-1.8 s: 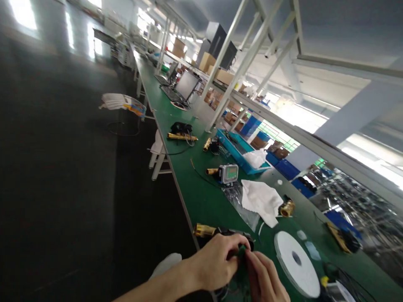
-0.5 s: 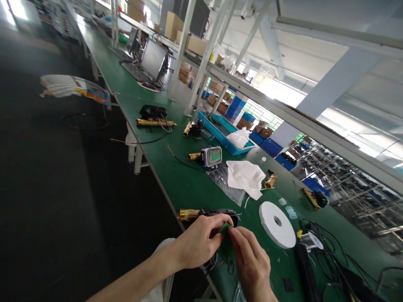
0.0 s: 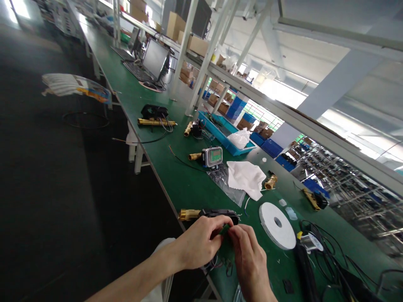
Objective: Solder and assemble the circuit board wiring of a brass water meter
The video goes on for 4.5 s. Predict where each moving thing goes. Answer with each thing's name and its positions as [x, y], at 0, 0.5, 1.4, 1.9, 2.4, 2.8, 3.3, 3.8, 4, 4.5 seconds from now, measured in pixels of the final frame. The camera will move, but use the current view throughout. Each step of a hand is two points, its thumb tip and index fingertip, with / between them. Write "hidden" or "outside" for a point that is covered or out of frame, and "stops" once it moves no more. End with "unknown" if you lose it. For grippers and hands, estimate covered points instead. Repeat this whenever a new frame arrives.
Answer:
right hand: [235, 239]/[228, 232] [236, 242]/[231, 232] [237, 244]/[230, 230] [236, 244]/[231, 231] [238, 244]/[232, 229] [238, 246]/[233, 231] [238, 247]/[232, 232] [240, 248]/[234, 233] [240, 250]/[234, 233] [242, 252]/[232, 235]

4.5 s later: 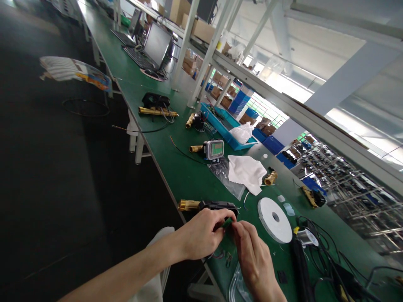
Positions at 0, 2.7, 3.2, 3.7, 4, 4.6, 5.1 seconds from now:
green circuit board with LCD: [227, 222] hidden hidden [243, 227] [244, 232] [241, 233] [246, 239]

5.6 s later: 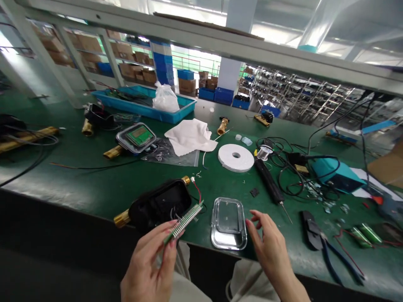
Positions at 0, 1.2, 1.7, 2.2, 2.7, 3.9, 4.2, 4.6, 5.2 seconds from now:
green circuit board with LCD: [184, 223] [224, 223] [231, 218] [229, 219] [230, 217] [228, 220] stops
black meter housing with brass pipe: [161, 207] [168, 204] [173, 207] stops
left hand: [171, 248]/[168, 234] [161, 199]/[165, 187] [212, 255]/[222, 252] [212, 261]/[223, 247] [215, 202]/[225, 197] [221, 250]/[219, 253] [219, 249]/[221, 254] [221, 239]/[219, 230] [217, 237]/[222, 220]
right hand: [249, 223]/[250, 214] [231, 243]/[229, 216] [236, 236]/[236, 211] [234, 238]/[231, 214] [236, 237]/[234, 214] [234, 239]/[228, 218] [234, 237]/[227, 219] stops

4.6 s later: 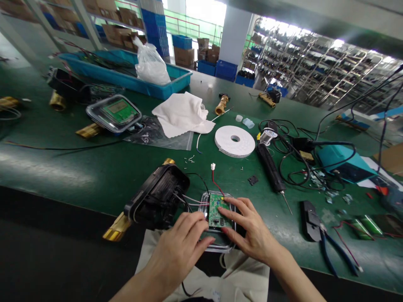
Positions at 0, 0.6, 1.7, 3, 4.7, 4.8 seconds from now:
black electric screwdriver: [270, 168] [270, 168] [270, 168] [295, 162] [255, 124] [281, 129]
left hand: [211, 237]/[210, 225] [208, 230]/[215, 212] [201, 230]/[212, 214] [184, 239]/[217, 217] [202, 235]/[216, 219] [206, 240]/[217, 219]
right hand: [226, 231]/[219, 211] [226, 229]/[217, 210] [225, 228]/[215, 212] [289, 153]/[284, 153] [244, 117]/[251, 106] [274, 121]/[280, 109]

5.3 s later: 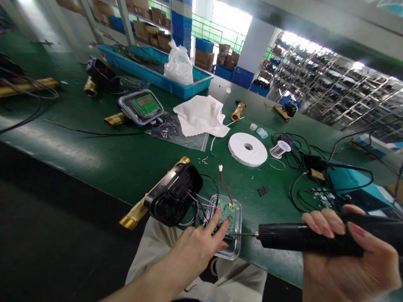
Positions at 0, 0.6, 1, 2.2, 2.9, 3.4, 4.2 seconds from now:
black electric screwdriver: [334, 237] [337, 253] [339, 254] [345, 256] [345, 256] [344, 253] [316, 194]
left hand: [220, 243]/[227, 224] [223, 246]/[227, 225] [219, 242]/[227, 224] [217, 240]/[228, 223] [219, 243]/[228, 224] [221, 251]/[227, 224] [199, 241]/[226, 223]
right hand: [354, 232]/[351, 211] [350, 246]/[345, 225] [352, 249]/[347, 225] [355, 250]/[351, 225] [352, 249]/[346, 225] [356, 248]/[352, 225] [286, 183]/[300, 172]

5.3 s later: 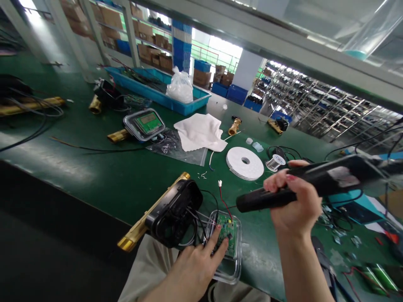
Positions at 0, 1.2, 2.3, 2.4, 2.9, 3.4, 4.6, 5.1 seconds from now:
black electric screwdriver: [305, 185] [301, 164] [346, 257] [346, 258] [343, 258] [344, 272] [301, 242] [294, 179]
left hand: [198, 261]/[225, 240] [213, 253]/[223, 232] [222, 254]/[225, 236] [222, 254]/[226, 236] [221, 254]/[226, 236] [221, 256]/[224, 229] [213, 251]/[225, 231] unknown
right hand: [290, 176]/[295, 165] [294, 154]/[303, 147] [340, 247]/[341, 231] [339, 247]/[340, 231] [335, 247]/[336, 231] [328, 255]/[337, 239] [265, 239]/[276, 213] [292, 158]/[292, 163]

